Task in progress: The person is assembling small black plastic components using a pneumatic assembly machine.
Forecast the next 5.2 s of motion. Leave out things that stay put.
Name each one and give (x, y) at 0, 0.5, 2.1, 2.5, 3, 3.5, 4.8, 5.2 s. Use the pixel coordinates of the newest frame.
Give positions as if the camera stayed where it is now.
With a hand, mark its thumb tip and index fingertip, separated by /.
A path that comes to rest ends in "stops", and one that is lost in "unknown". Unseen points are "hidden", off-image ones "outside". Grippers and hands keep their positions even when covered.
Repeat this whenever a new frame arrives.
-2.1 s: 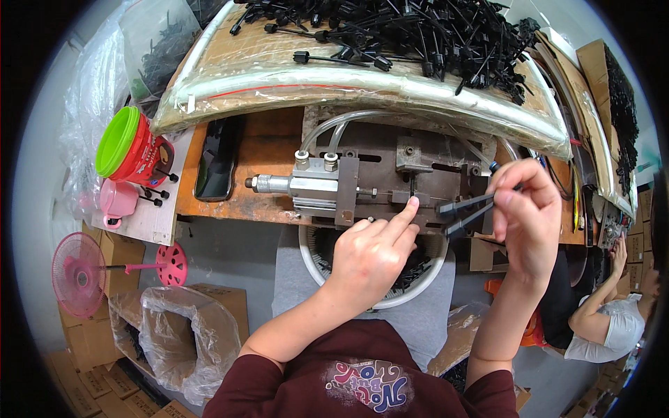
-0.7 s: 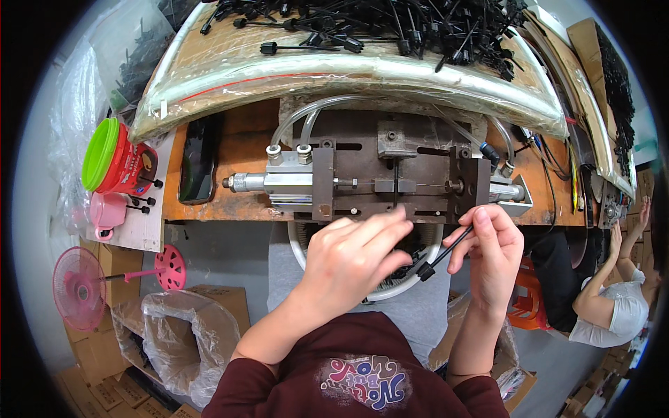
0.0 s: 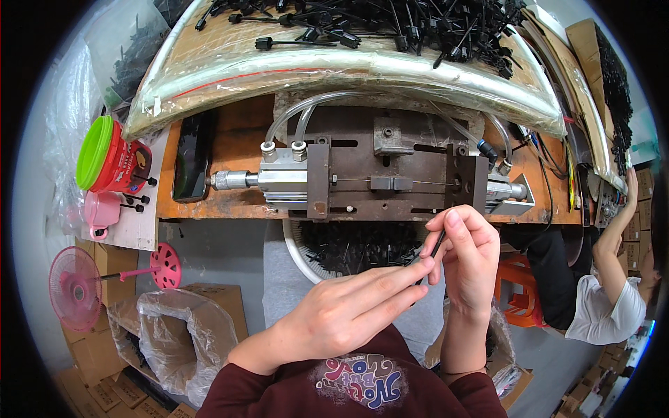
black plastic stem part: (435, 249) (440, 256) (427, 239) (393, 177) (395, 174) (394, 229) hidden hidden
bunch of black plastic stem parts: hidden hidden hidden hidden hidden hidden outside (517, 54)
left hand: (403, 305)/(420, 285) (404, 313)/(412, 297) (401, 298)/(406, 280) (392, 238)/(390, 223) (393, 233)/(393, 218) (407, 287)/(404, 260) (405, 319)/(413, 291) (401, 298)/(411, 261)
right hand: (452, 213)/(431, 225) (466, 215)/(438, 226) (420, 250)/(407, 242) (421, 249)/(413, 240) (467, 160)/(465, 148) (404, 37)/(427, 7) outside (514, 24)/(503, 33)

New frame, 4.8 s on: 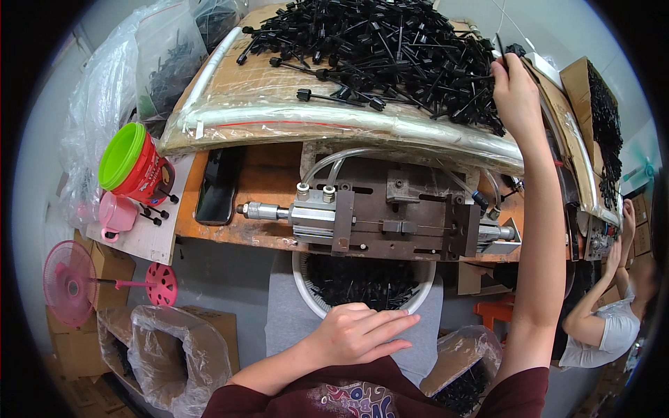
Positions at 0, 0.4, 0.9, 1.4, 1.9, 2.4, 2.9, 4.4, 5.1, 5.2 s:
bunch of black plastic stem parts: (502, 61) (511, 116) (447, 225) (477, 230) (478, 254) (460, 271) (483, 262) (470, 280) (480, 298) (478, 300)
black plastic stem part: hidden hidden (427, 266) (402, 225) (402, 221) (403, 232) hidden hidden hidden hidden
black plastic stem part: hidden hidden hidden hidden hidden (427, 284) (402, 228) hidden hidden hidden
black plastic stem part: hidden hidden hidden hidden hidden hidden hidden (412, 263) (402, 224) (402, 224)
left hand: (406, 344)/(415, 318) (405, 324)/(415, 291) (412, 297)/(418, 261) (398, 283)/(401, 265) (397, 272)/(401, 258) (404, 294)/(420, 270) (398, 285)/(403, 264) (410, 287)/(422, 265) (395, 272)/(399, 256) (395, 272)/(399, 256)
right hand: (494, 61)/(499, 62) (510, 89)/(501, 98) (458, 206)/(447, 207) (490, 221)/(481, 217) (487, 248)/(478, 246) (465, 265)/(456, 262) (491, 259)/(483, 256) (472, 279)/(465, 270) (460, 288)/(467, 274) (457, 287)/(465, 272)

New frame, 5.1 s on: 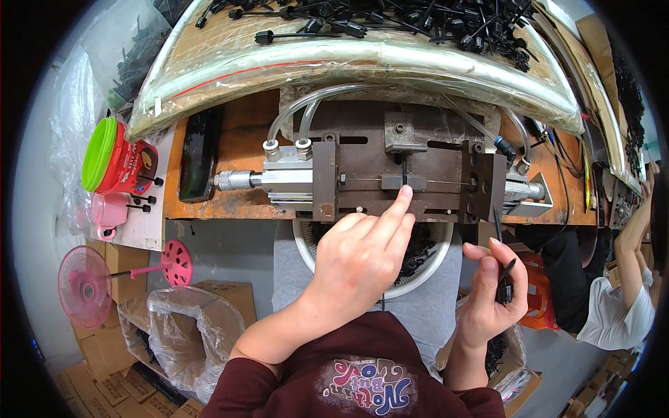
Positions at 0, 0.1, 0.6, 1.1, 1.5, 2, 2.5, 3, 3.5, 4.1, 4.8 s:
bunch of black plastic stem parts: (504, 274) (500, 276) (458, 266) hidden hidden hidden hidden hidden hidden hidden hidden
black plastic stem part: (405, 180) (404, 180) (404, 193) hidden hidden hidden hidden hidden hidden hidden hidden
black plastic stem part: hidden hidden hidden (409, 192) (406, 178) (403, 191) hidden hidden hidden hidden hidden
black plastic stem part: hidden hidden hidden (453, 264) (468, 267) (446, 267) (409, 197) (406, 176) (407, 175) hidden hidden
left hand: (400, 238)/(404, 220) (400, 238)/(404, 220) (430, 289)/(439, 267) (403, 264)/(413, 242) (399, 239)/(404, 220) (408, 268)/(410, 247) (397, 261)/(406, 242) (401, 238)/(403, 219) (401, 240)/(405, 223) (406, 316)/(419, 282) (411, 330)/(426, 298)
right hand: (480, 259)/(488, 243) (476, 259)/(485, 240) (446, 254)/(463, 215) (437, 247)/(458, 212) (471, 262)/(443, 263) (440, 258)/(431, 245) (443, 252)/(438, 233) (442, 255)/(438, 244) (469, 33)/(462, 7) (466, 40)/(439, 1) (464, 28)/(457, 8)

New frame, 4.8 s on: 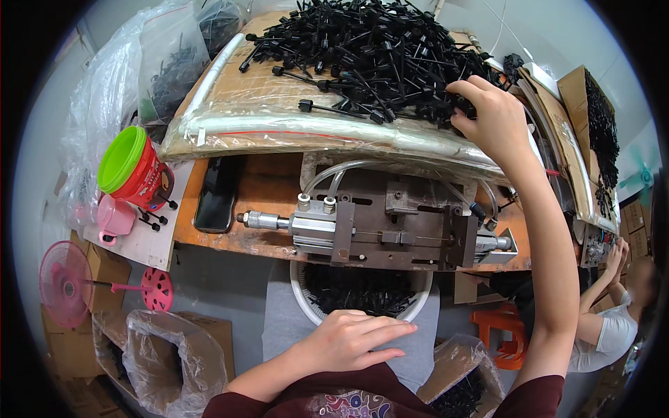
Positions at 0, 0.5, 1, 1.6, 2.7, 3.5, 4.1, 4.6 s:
bunch of black plastic stem parts: (463, 107) (454, 108) (466, 84) (515, 71) (449, 286) (443, 292) (436, 299) (442, 299)
left hand: (400, 353)/(413, 325) (399, 349)/(414, 326) (397, 347)/(412, 324) (395, 344)/(407, 323) (390, 283)/(395, 269) (390, 281)/(398, 263) (406, 326)/(415, 302) (397, 346)/(408, 329)
right hand: (458, 111)/(455, 94) (448, 115)/(449, 101) (454, 91)/(458, 82) (500, 62)/(498, 66) (450, 276)/(448, 276) (444, 287)/(442, 282) (445, 287)/(436, 281) (447, 286)/(430, 278)

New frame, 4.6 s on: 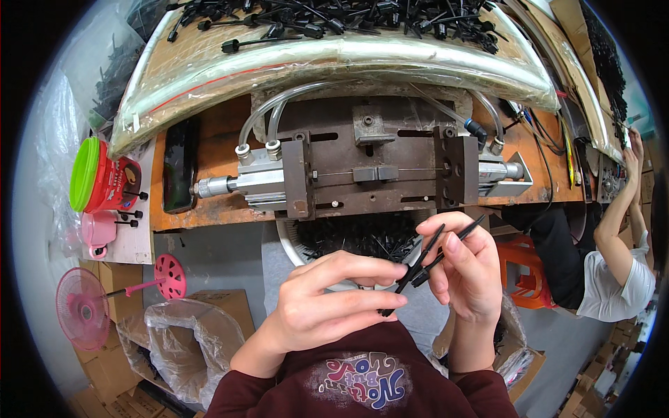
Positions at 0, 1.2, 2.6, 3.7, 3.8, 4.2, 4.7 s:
black plastic stem part: (412, 270) (421, 281) (415, 286) (408, 278) (410, 269) (379, 174) (377, 170)
left hand: (391, 318)/(399, 298) (388, 329)/(393, 315) (392, 328)/(395, 312) (388, 319)/(392, 300) (388, 314)/(391, 294) (376, 239)/(377, 220) (379, 226)/(381, 209)
right hand: (447, 238)/(423, 227) (453, 241)/(438, 242) (442, 251)/(433, 252) (437, 247)/(429, 242) (438, 243)/(430, 237) (429, 247)/(427, 230) (430, 255)/(424, 250)

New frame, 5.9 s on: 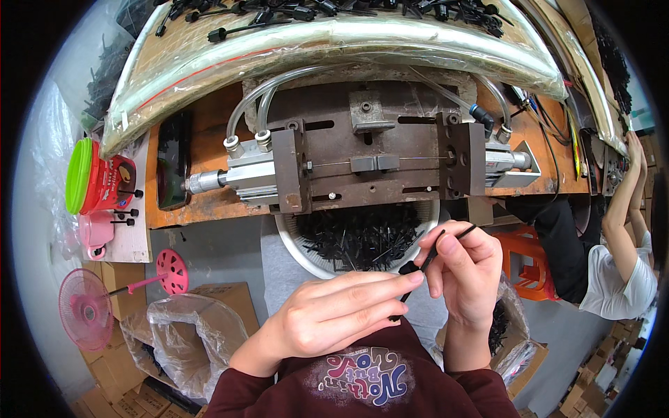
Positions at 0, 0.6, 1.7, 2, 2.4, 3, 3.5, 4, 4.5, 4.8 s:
black plastic stem part: (420, 274) (422, 274) (377, 157) (374, 156) (377, 177) hidden hidden hidden hidden hidden
black plastic stem part: (439, 249) (441, 251) (432, 251) (432, 261) (435, 259) (383, 168) (380, 157) (378, 152) (378, 151) (405, 209)
left hand: (393, 323)/(399, 306) (394, 322)/(398, 305) (379, 222)/(379, 201) (377, 221)/(379, 201) (406, 301)/(404, 261) (378, 232)/(384, 212) (376, 222)/(377, 206) (377, 220)/(381, 205) (379, 220)/(381, 204) (397, 269)/(400, 250)
right hand: (442, 238)/(422, 236) (441, 243)/(429, 246) (432, 249)/(425, 235) (429, 251)/(439, 252) (428, 246)/(447, 248) (471, 193)/(472, 179) outside outside outside (394, 7)/outside

